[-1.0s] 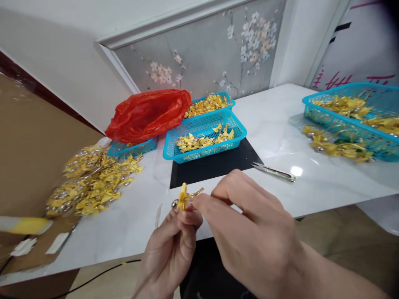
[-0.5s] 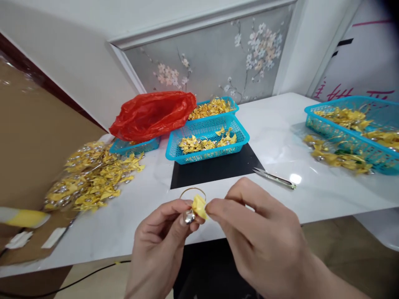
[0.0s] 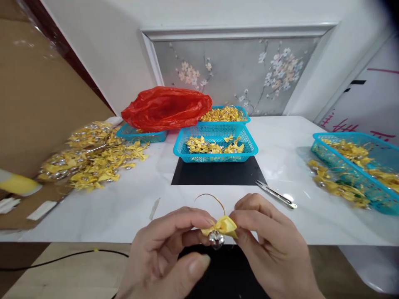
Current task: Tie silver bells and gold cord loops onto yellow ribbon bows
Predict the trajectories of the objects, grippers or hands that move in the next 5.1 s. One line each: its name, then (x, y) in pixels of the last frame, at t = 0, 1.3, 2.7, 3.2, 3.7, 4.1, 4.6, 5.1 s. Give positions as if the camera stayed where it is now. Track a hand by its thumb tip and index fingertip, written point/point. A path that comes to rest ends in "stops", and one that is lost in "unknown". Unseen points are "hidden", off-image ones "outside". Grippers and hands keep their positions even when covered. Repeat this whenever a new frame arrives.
yellow ribbon bow with silver bell and gold loop: (219, 228) (222, 232) (192, 198) (177, 197) (195, 217) (204, 222) (205, 220) (207, 220)
left hand: (214, 245)/(210, 222) (220, 239)/(216, 237) (196, 203)/(193, 200) (182, 201)/(178, 200) (195, 221)/(189, 219) (204, 225)/(199, 224) (202, 224)/(199, 223) (201, 223)/(201, 221)
right hand: (235, 222)/(225, 232) (223, 225)/(225, 238) (197, 273)/outside (256, 271)/(252, 267) unknown

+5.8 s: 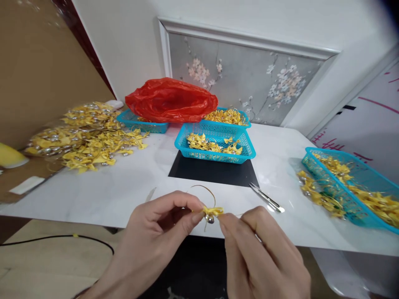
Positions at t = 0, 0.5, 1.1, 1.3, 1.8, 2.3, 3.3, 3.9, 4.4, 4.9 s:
yellow ribbon bow with silver bell and gold loop: (211, 213) (211, 210) (209, 208) (210, 210) (213, 218) (211, 218) (216, 224) (213, 216) (215, 220) (213, 221)
needle with yellow thread: (218, 217) (216, 217) (215, 216) (216, 217) hidden hidden (224, 204) (223, 195) (241, 191) (248, 187)
left hand: (200, 211)/(205, 212) (195, 215)/(207, 218) (194, 214)/(209, 221) (193, 214)/(210, 223) (196, 218)/(214, 229) (200, 216)/(206, 225) (211, 212)/(216, 215) (216, 223)/(221, 215) (224, 235)/(218, 222) (213, 217)/(212, 215)

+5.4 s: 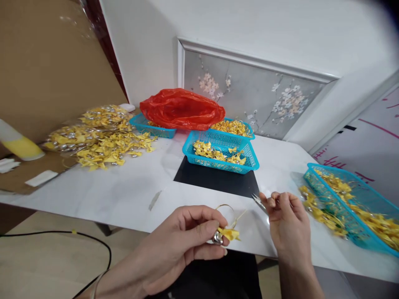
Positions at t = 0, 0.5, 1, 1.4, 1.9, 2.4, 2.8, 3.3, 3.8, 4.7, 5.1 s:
yellow ribbon bow with silver bell and gold loop: (225, 234) (223, 233) (218, 236) (219, 229) (214, 227) (213, 221) (217, 220) (224, 225) (250, 220) (234, 223) (231, 222)
needle with yellow thread: (259, 202) (260, 213) (231, 236) (235, 222) (239, 212) (241, 205) (233, 203) (239, 195) (248, 184) hidden hidden
left hand: (225, 220)/(226, 224) (225, 220)/(223, 222) (217, 215)/(224, 231) (227, 239)/(226, 219) (228, 237)/(220, 220) (222, 231)/(211, 215) (220, 223)/(219, 211) (221, 214)/(223, 219) (239, 209)/(230, 194) (242, 222)/(240, 221) (235, 206)/(226, 218)
right hand: (282, 191)/(281, 200) (272, 200)/(274, 195) (236, 232)/(232, 247) (232, 231)/(234, 253) (232, 217)/(223, 218) (250, 215)/(239, 205) (242, 212)/(232, 206) (230, 209)/(222, 214) (241, 193)/(233, 199) (233, 198)/(229, 212) (236, 224)/(235, 212)

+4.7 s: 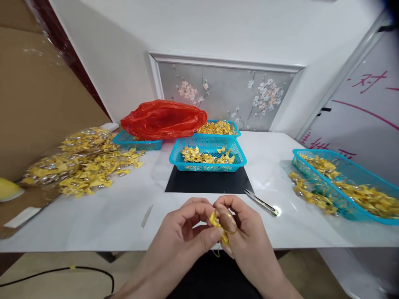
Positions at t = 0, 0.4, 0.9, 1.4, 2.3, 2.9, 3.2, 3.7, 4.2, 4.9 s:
yellow ribbon bow with silver bell and gold loop: (219, 228) (215, 228) (218, 235) (215, 229) (215, 225) (215, 238) (215, 239) (209, 236) (211, 233) (203, 234)
left hand: (225, 226)/(224, 225) (217, 212)/(210, 225) (227, 247)/(219, 205) (205, 219)/(208, 207) (209, 230)/(215, 228) (208, 234)/(211, 245) (210, 233)/(211, 240) (212, 241)/(210, 238) (215, 252)/(211, 228) (206, 234)/(204, 227)
right hand: (216, 204)/(216, 217) (220, 229)/(219, 216) (223, 213)/(223, 232) (227, 213)/(222, 229) (218, 237)/(220, 245) (223, 225)/(219, 240) (219, 218)/(212, 228) (217, 231)/(219, 252) (218, 228)/(216, 245) (212, 234)/(213, 248)

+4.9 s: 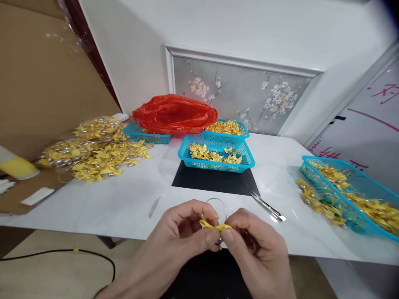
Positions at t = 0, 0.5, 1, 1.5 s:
yellow ribbon bow with silver bell and gold loop: (216, 228) (204, 215) (217, 212) (211, 210)
left hand: (221, 228)/(218, 221) (207, 218)/(209, 206) (213, 205)/(211, 195) (215, 207)/(209, 194)
right hand: (225, 228)/(226, 242) (220, 213)/(215, 195) (226, 200)/(222, 213) (218, 195)/(212, 207)

